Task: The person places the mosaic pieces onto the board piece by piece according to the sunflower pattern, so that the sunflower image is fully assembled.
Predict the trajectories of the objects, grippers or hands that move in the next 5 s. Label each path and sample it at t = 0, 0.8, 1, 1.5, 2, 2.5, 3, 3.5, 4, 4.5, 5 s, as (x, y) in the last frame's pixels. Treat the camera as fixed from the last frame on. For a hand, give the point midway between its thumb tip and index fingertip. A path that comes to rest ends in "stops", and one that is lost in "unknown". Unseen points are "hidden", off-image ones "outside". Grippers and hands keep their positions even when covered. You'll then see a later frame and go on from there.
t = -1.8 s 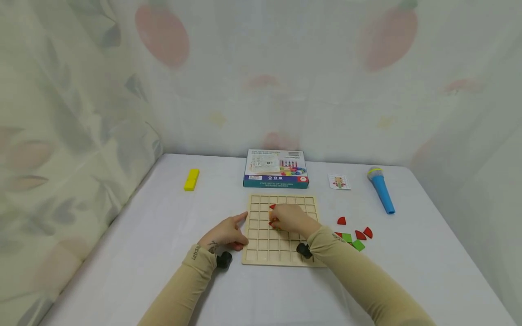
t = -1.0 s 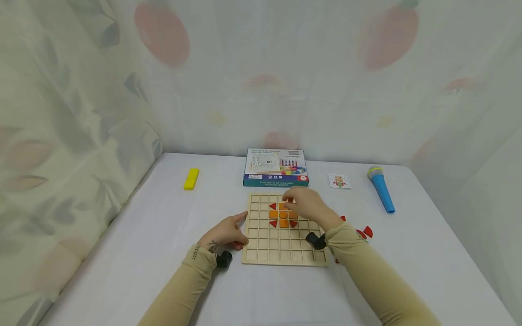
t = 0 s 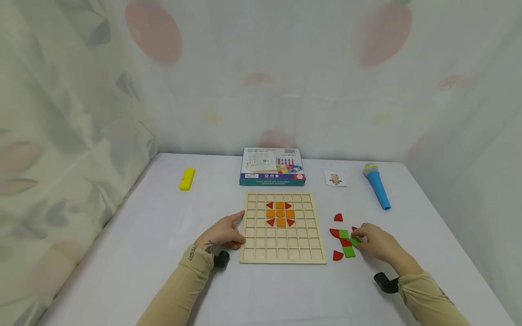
green square tile: (355, 241) (341, 229) (317, 224) (285, 230) stops
green square tile: (343, 234) (343, 234) (343, 234) (343, 234) (343, 234) (343, 234) (343, 234) (344, 235) (343, 235) (293, 236) (282, 242)
right hand: (350, 244) (337, 232) (314, 226) (280, 231) (275, 233) (282, 223) (336, 225) (340, 238) (340, 237) (289, 237) (277, 242)

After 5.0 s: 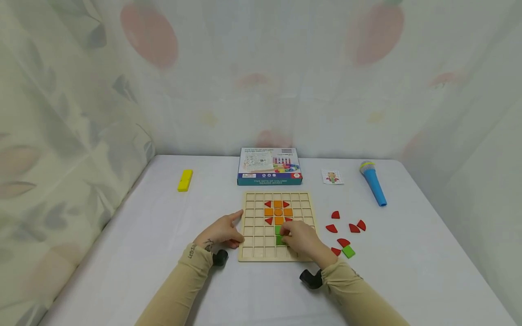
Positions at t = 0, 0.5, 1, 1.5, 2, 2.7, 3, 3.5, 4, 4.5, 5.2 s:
green square tile: (348, 252) (348, 251) (347, 250) (349, 249) (339, 239) (283, 251) stops
right hand: (275, 241) (295, 228) (346, 251) (346, 257) (335, 243) (278, 251) (276, 252) (286, 234) (337, 210) (331, 219) (332, 222)

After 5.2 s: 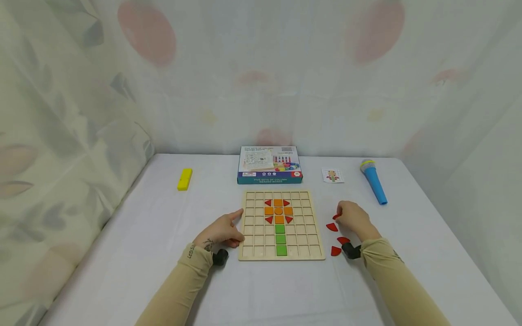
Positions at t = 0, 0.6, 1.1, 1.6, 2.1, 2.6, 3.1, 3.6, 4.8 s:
red quarter-circle tile: (336, 216) (293, 225) (291, 229) stops
red quarter-circle tile: (362, 223) (362, 223) (362, 223) (362, 223) (362, 223) (362, 223) (361, 218) (325, 213) (299, 228)
right hand: (332, 221) (290, 226) (284, 229) (286, 227) (343, 213) (359, 225) (357, 225) (320, 215) (292, 228)

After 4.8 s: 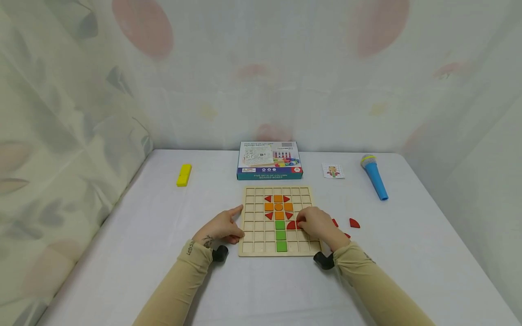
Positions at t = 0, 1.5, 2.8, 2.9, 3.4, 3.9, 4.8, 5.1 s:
red quarter-circle tile: (354, 223) (351, 218) (297, 221) (294, 224) (291, 234) stops
right hand: (292, 225) (344, 221) (292, 223) (290, 226) (285, 233) (286, 233) (319, 199) (329, 214)

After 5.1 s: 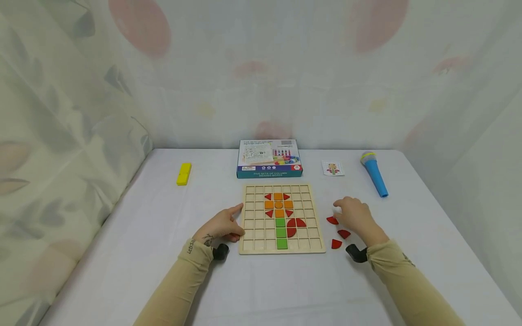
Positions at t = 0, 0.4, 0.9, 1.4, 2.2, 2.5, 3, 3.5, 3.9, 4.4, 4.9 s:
red quarter-circle tile: (332, 220) (331, 220) (329, 220) (301, 195) (270, 223) stops
red quarter-circle tile: (343, 234) (343, 234) (343, 234) (343, 234) (343, 234) (343, 234) (343, 234) (343, 234) (343, 234) (343, 232) (321, 215)
right hand: (329, 212) (328, 222) (327, 224) (292, 199) (260, 222) (261, 222) (261, 224) (269, 212) (325, 217) (339, 239) (315, 219)

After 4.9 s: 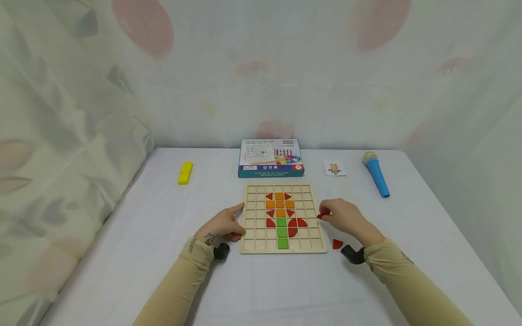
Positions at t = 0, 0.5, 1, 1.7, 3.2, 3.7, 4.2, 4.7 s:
red quarter-circle tile: (322, 216) (263, 218) (260, 224) stops
red quarter-circle tile: (337, 244) hidden hidden hidden (334, 236) (294, 214) (271, 229) (272, 231)
right hand: (316, 219) (258, 219) (253, 225) (264, 215) (330, 240) (290, 217) (264, 230) (264, 233)

